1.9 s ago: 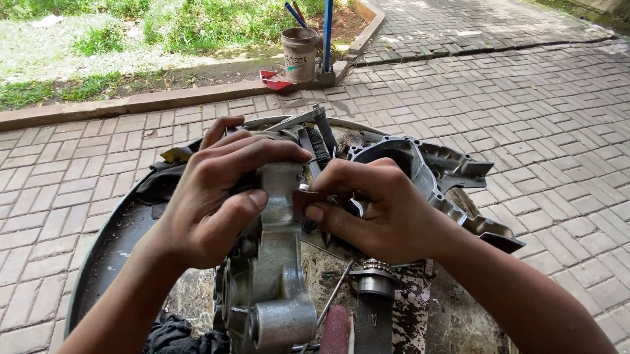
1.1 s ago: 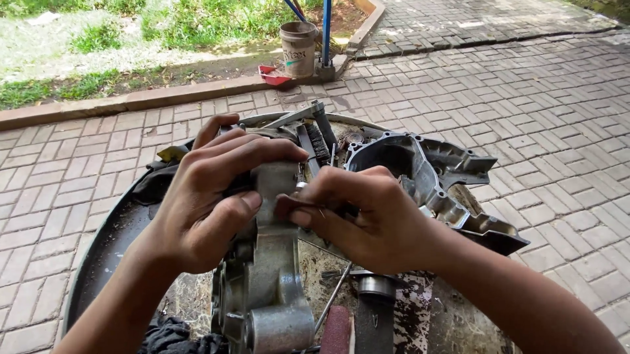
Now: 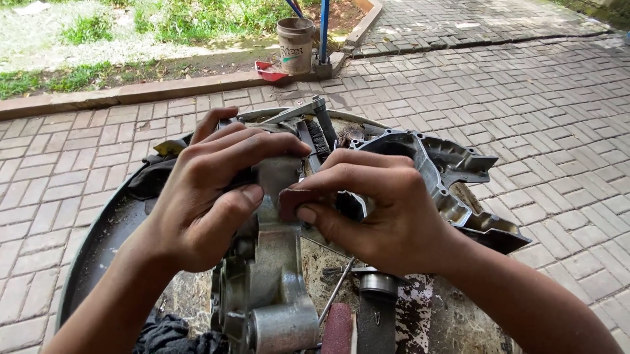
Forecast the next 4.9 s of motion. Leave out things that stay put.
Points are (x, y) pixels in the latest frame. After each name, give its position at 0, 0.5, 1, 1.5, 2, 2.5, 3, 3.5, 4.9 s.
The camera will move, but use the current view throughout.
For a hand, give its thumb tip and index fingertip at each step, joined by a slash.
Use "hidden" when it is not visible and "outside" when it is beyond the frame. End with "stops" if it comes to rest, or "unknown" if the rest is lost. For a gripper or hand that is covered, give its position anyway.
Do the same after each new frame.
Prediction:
silver engine crankcase half with cylindrical mount: (270, 246) (289, 245) (274, 259) (268, 264) (270, 259) (271, 259) (270, 261) (269, 261) (280, 264)
small folded piece of reddish sandpaper: (290, 202) (277, 203) (301, 217) (289, 217) (296, 204) (304, 182) (292, 208) (308, 203) (298, 231)
left hand: (255, 195)/(306, 158) (263, 168)/(317, 163) (243, 187)/(317, 166) (229, 191)/(313, 167) (237, 191)/(314, 167) (238, 190)/(316, 168) (236, 190)/(312, 167) (235, 195)/(307, 167) (276, 192)/(325, 170)
right hand: (299, 211)/(290, 194) (285, 214)/(280, 199) (312, 225)/(304, 212) (303, 227)/(295, 212) (307, 214)/(299, 199) (314, 193)/(313, 174) (308, 216)/(298, 203) (313, 212)/(312, 203) (306, 237)/(294, 227)

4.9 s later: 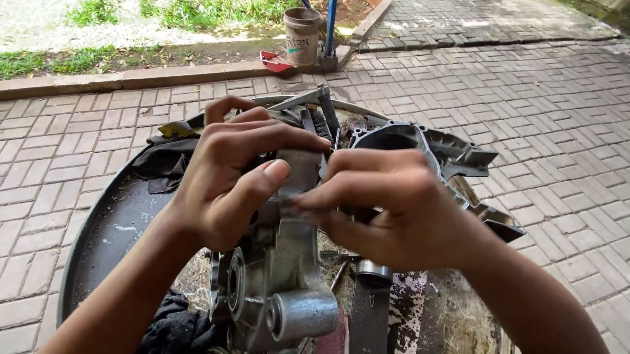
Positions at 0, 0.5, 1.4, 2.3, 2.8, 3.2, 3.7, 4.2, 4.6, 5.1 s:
silver engine crankcase half with cylindrical mount: (282, 239) (242, 188) (242, 179) (253, 176) (252, 176) (253, 174) (246, 180) (249, 179) (251, 171) (250, 177)
small folded piece of reddish sandpaper: (300, 209) (332, 187) (325, 152) (324, 150) (324, 145) (315, 161) (321, 155) (314, 172) (304, 169) (319, 151)
left hand: (282, 167)/(329, 152) (187, 126)/(228, 88) (251, 129)/(209, 92) (247, 124)/(205, 95) (248, 120)/(206, 89) (245, 119)/(199, 87) (249, 116)/(218, 83) (249, 118)/(214, 83) (250, 108)/(205, 81) (248, 117)/(213, 81)
right hand: (308, 216)/(297, 204) (337, 193)/(333, 182) (322, 163)/(322, 163) (332, 159)/(327, 162) (330, 154)/(326, 159) (320, 171)/(314, 169) (322, 164)/(319, 163) (324, 180)/(315, 185) (317, 183)/(309, 183) (327, 159)/(321, 164)

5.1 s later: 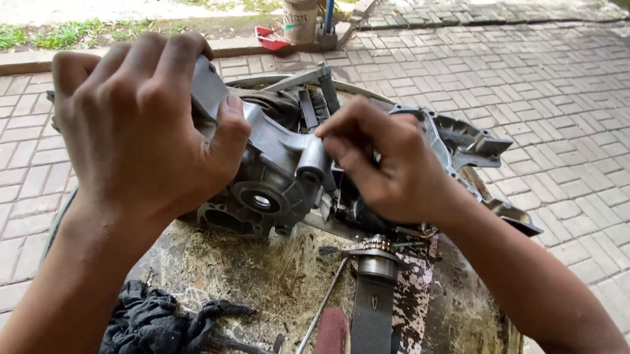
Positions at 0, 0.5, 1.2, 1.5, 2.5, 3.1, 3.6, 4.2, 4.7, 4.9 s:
silver engine crankcase half with cylindrical mount: (243, 165) (245, 166) (245, 163) (243, 163) (228, 200) (223, 224) (223, 239) (232, 236) (221, 238) (222, 237)
small folded piece of reddish sandpaper: (323, 138) (317, 156) (330, 128) (324, 144) (317, 222) (267, 224) (254, 210) (280, 212) (261, 220) (264, 214)
left hand: (240, 96)/(198, 51) (238, 95)/(197, 51) (235, 91)/(193, 54) (233, 90)/(197, 54) (191, 151)/(230, 90) (191, 173)/(247, 106) (205, 184)/(260, 127) (215, 180)/(261, 126) (213, 176)/(260, 127) (214, 178)/(256, 125)
right hand: (332, 147)/(325, 152) (325, 168)/(318, 168) (337, 137)/(335, 140) (331, 159)/(324, 164) (324, 234)/(308, 207) (294, 260)/(269, 242) (271, 228)/(257, 224) (304, 220)/(276, 195) (289, 226)/(273, 218) (301, 186)/(270, 208)

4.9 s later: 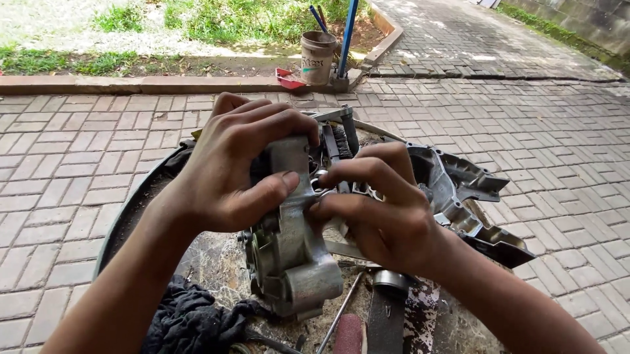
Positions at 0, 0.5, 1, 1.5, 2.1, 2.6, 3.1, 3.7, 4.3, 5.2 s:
silver engine crankcase half with cylindrical mount: (287, 228) (293, 226) (293, 224) (291, 225) (298, 219) (296, 221) (291, 224) (302, 217) (304, 217) (299, 215)
small folded piece of reddish sandpaper: (315, 215) (289, 227) (304, 221) (292, 216) (321, 221) (305, 223) (289, 220) (288, 214) (295, 216) (312, 212)
left hand: (293, 182)/(314, 150) (293, 176)/(316, 150) (292, 173)/(314, 149) (297, 171)/(318, 147) (295, 173)/(320, 145) (296, 171)/(314, 149) (299, 170)/(321, 147) (303, 163)/(324, 150) (306, 162)/(323, 149) (302, 166)/(323, 147)
right hand: (346, 196)/(319, 212) (304, 233)/(284, 225) (320, 233)/(307, 223) (307, 234)/(291, 224) (338, 231)/(320, 222) (322, 226)/(298, 222) (309, 221)/(288, 220) (313, 215)/(291, 221) (320, 204)/(292, 212) (334, 211)/(308, 203)

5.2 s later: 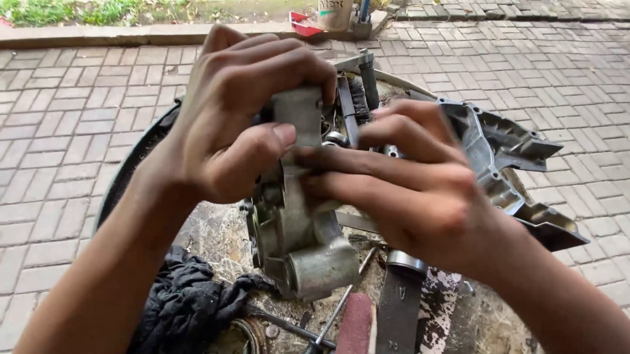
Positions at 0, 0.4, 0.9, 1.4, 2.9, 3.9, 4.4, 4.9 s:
silver engine crankcase half with cylindrical mount: (294, 197) (297, 193) (303, 188) (302, 189) (298, 199) (307, 197) stops
small folded piece of reddish sandpaper: (313, 191) (316, 184) (333, 195) (318, 200) (314, 187) (334, 179) (301, 190) (307, 188)
right hand: (340, 191)/(309, 179) (359, 187)/(314, 180) (362, 194)/(329, 182) (344, 196)/(315, 192) (317, 194)/(315, 179) (331, 173)/(335, 176) (311, 193)/(301, 184) (307, 193)/(302, 179)

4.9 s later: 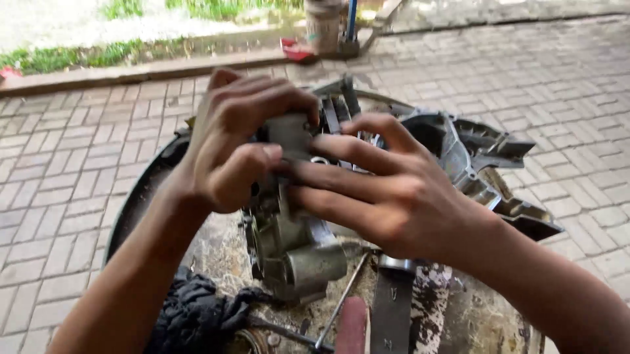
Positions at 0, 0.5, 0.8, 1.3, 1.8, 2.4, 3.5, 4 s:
silver engine crankcase half with cylindrical mount: (289, 208) (282, 207) (284, 209) (287, 213) (276, 225) stops
small folded piece of reddish sandpaper: (293, 198) (312, 194) (299, 194) (310, 196) (347, 145) (349, 175) (338, 196) (334, 192)
left hand: (278, 147)/(313, 128) (270, 153)/(307, 124) (277, 148)/(312, 125) (279, 154)/(322, 124) (257, 182)/(305, 137) (283, 202)/(306, 129) (278, 184)/(303, 133) (275, 180)/(303, 132)
right hand: (295, 202)/(288, 190) (315, 200)/(309, 194) (312, 202)/(296, 195) (316, 206)/(314, 194) (366, 156)/(342, 139) (368, 194)/(349, 185) (357, 210)/(340, 183) (351, 207)/(341, 182)

